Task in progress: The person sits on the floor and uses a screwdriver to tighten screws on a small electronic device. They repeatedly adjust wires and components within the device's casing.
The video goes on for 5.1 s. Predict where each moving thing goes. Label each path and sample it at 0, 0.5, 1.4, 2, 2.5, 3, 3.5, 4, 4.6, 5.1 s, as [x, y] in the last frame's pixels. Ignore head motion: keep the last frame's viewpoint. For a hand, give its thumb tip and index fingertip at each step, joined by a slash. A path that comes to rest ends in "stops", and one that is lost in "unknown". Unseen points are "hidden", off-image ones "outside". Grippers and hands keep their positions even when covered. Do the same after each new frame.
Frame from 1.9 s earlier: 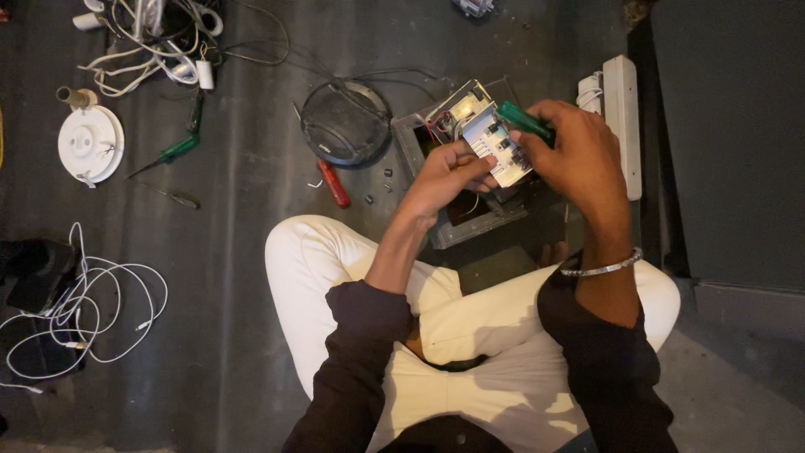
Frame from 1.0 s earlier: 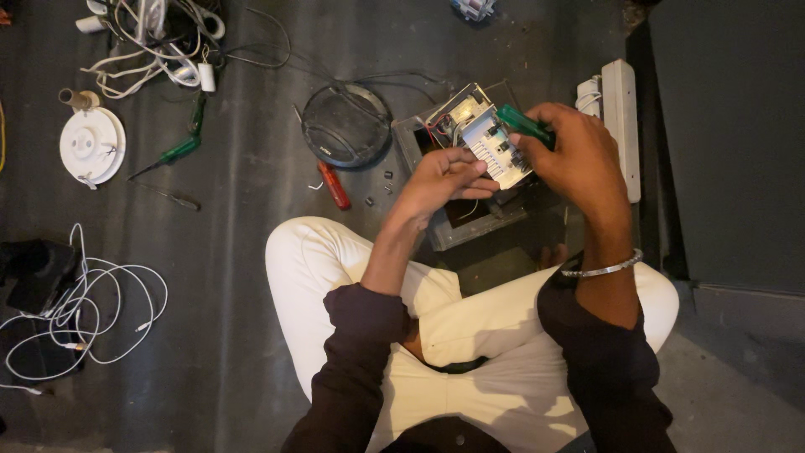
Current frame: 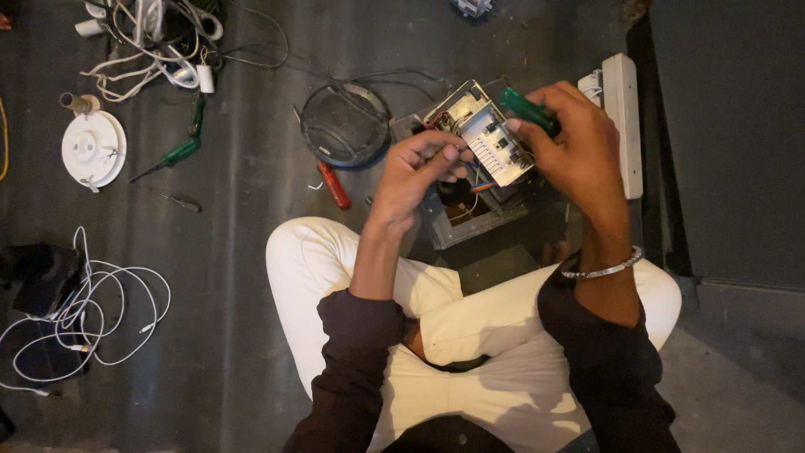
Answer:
green-handled screwdriver: [528, 111] [501, 130] [493, 131] [490, 130] [489, 134] [494, 145] [492, 155] [565, 124] [547, 129] [557, 123]
small metal screw: hidden [472, 142] [468, 144] [464, 142] [460, 144] [458, 143] [457, 146] [455, 140] stops
left hand: [455, 149]/[463, 142] [462, 148]/[469, 136] [461, 151]/[466, 139] [460, 146]/[459, 137] [452, 146]/[451, 136] [451, 146]/[450, 139] [451, 147]/[449, 139] [450, 142]/[451, 134] [445, 143]/[446, 134] [445, 143]/[444, 135]
right hand: [511, 123]/[520, 113] [490, 139]/[488, 123] [489, 140]/[483, 124] [480, 137]/[479, 120] [479, 144]/[480, 120] [489, 143]/[478, 125] [488, 150]/[474, 127] [568, 130]/[514, 130] [568, 123]/[537, 122] [542, 120]/[554, 86]

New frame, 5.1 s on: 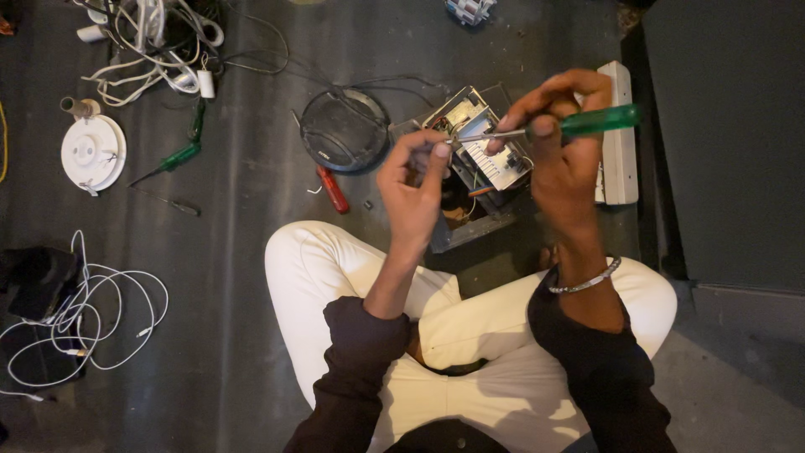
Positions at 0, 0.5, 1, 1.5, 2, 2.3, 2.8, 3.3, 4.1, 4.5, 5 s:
green-handled screwdriver: [556, 127] [514, 108] [523, 110] [517, 120] [505, 140] [504, 134] [504, 137] [503, 139] [505, 133] [506, 131] [504, 126]
small metal screw: [449, 142] [429, 132] [437, 136] [431, 133] stops
left hand: [446, 146]/[445, 139] [426, 135]/[423, 131] [433, 142]/[430, 137] [427, 139]/[424, 132] [417, 131]/[416, 127] [416, 131]/[416, 130] [417, 133]/[416, 129] [416, 133]/[416, 129] [419, 135]/[420, 131] stops
right hand: [542, 123]/[553, 91] [530, 99]/[577, 45] [543, 92]/[586, 62] [519, 125]/[550, 105] [495, 159]/[506, 127] [496, 146]/[505, 130] [493, 151]/[508, 127] [481, 158]/[507, 126] [496, 145]/[506, 123] [497, 149]/[511, 117] [502, 135]/[506, 118]

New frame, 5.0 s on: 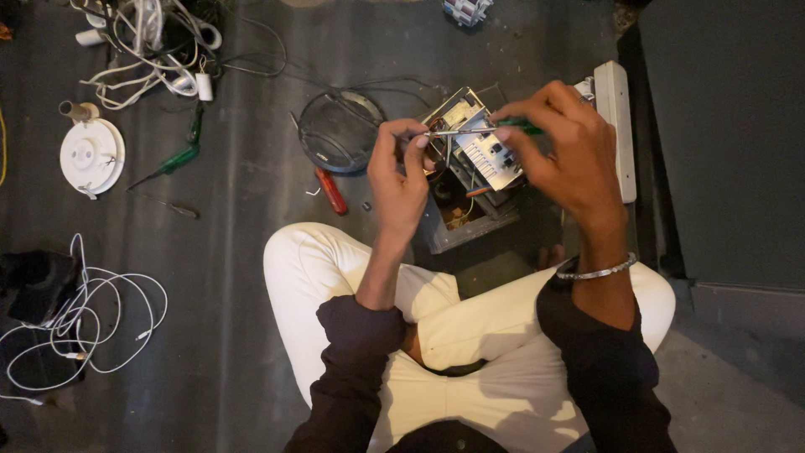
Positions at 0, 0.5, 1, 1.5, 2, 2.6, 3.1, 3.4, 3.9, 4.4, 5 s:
right hand: [501, 135]/[504, 118] [500, 136]/[504, 118] [501, 139]/[507, 118] [500, 135]/[506, 114] [500, 139]/[507, 117] [498, 141]/[506, 118] [493, 150]/[504, 115] [499, 133]/[505, 120] stops

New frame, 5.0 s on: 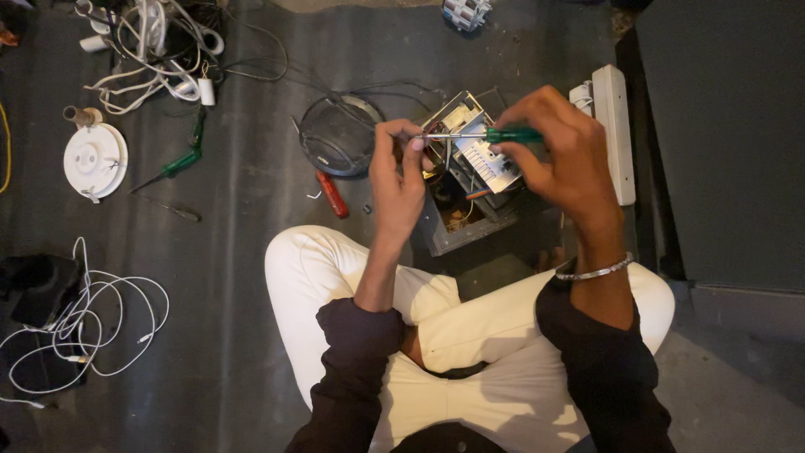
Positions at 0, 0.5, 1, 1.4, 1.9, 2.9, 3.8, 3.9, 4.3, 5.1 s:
green-handled screwdriver: [497, 135] [498, 133] [495, 130] [496, 134] [496, 133] [495, 135] [505, 118] [507, 118] [520, 107] [547, 100]
left hand: [419, 139]/[418, 134] [420, 138]/[419, 133] [422, 141]/[421, 134] [420, 141]/[419, 134] [418, 139]/[418, 134] [419, 140]/[418, 137] [381, 179]/[375, 175] [386, 185]/[375, 179] [378, 169]/[373, 170] [488, 169]/[482, 170]
right hand: [493, 141]/[499, 123] [489, 157]/[512, 123] [495, 128]/[507, 121] [495, 142]/[504, 123] [489, 146]/[503, 118] [490, 142]/[496, 126] [506, 132]/[518, 119] [505, 130]/[516, 117] [522, 121]/[528, 104] [533, 97]/[579, 51]

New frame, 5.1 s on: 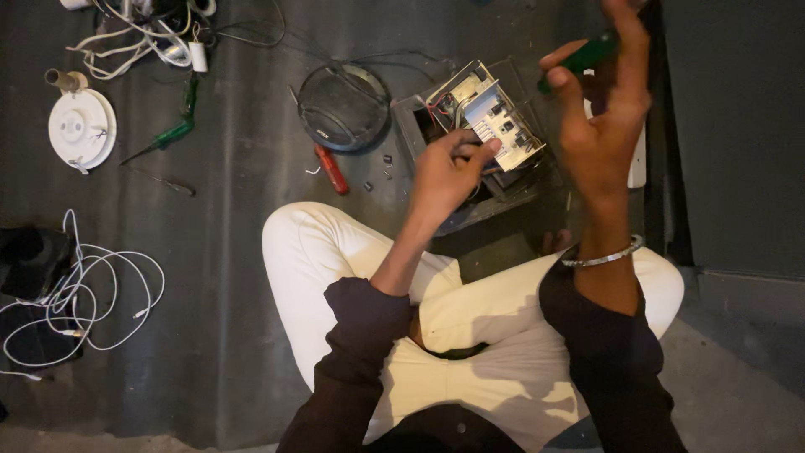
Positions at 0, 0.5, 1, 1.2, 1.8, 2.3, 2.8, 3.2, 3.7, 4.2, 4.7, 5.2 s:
green-handled screwdriver: [566, 69] [561, 77] [541, 81] [540, 91] [554, 100] [533, 115] [521, 102] [524, 103] [512, 113] [508, 85] [506, 75] [497, 80]
circuit board assembly with metal heat sink: [488, 118] [484, 117] [477, 107] [479, 109] [472, 106] [457, 99] [453, 97] stops
left hand: [495, 146]/[488, 146] [498, 147]/[491, 139] [495, 142]/[486, 127] [493, 140]/[491, 122] [492, 132]/[477, 125] [480, 120]/[460, 114] [473, 120]/[463, 111] [473, 121]/[460, 108] [474, 126]/[457, 106] [475, 126]/[460, 112] stops
right hand: [550, 66]/[605, 13] [541, 75]/[603, 16] [534, 86]/[550, 37] [527, 97]/[545, 49] [562, 109]/[611, 60] [520, 132]/[566, 102] [515, 106]/[550, 82] [512, 109]/[551, 83] [489, 114]/[545, 82] [490, 92]/[517, 54] [498, 81]/[512, 39] [497, 86]/[499, 47]

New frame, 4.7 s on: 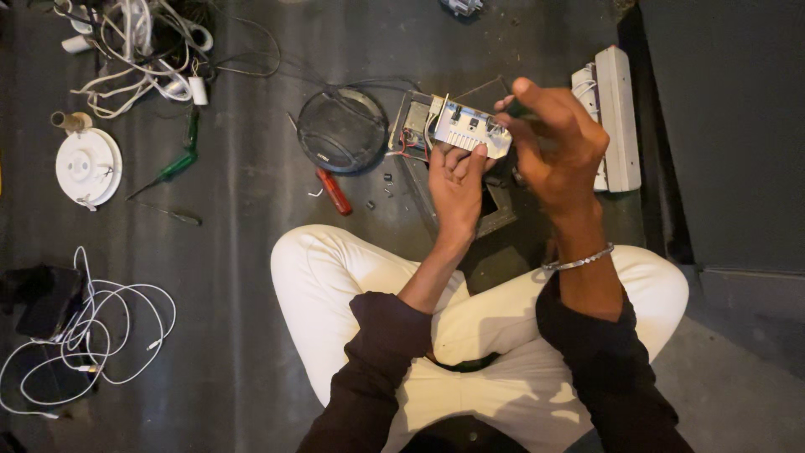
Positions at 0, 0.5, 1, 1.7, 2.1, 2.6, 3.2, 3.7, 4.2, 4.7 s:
green-handled screwdriver: [516, 109] [507, 114] [534, 98] [507, 117] [500, 104] [497, 105] [500, 106] [501, 108] [512, 103] [510, 112]
right hand: [507, 113]/[521, 80] [506, 118]/[509, 86] [517, 104]/[546, 73] [466, 130]/[495, 88] [511, 107]/[508, 77] [511, 108]/[501, 83] [516, 109]/[516, 91] [516, 110]/[516, 92] [503, 106]/[529, 88] [496, 116]/[519, 94]

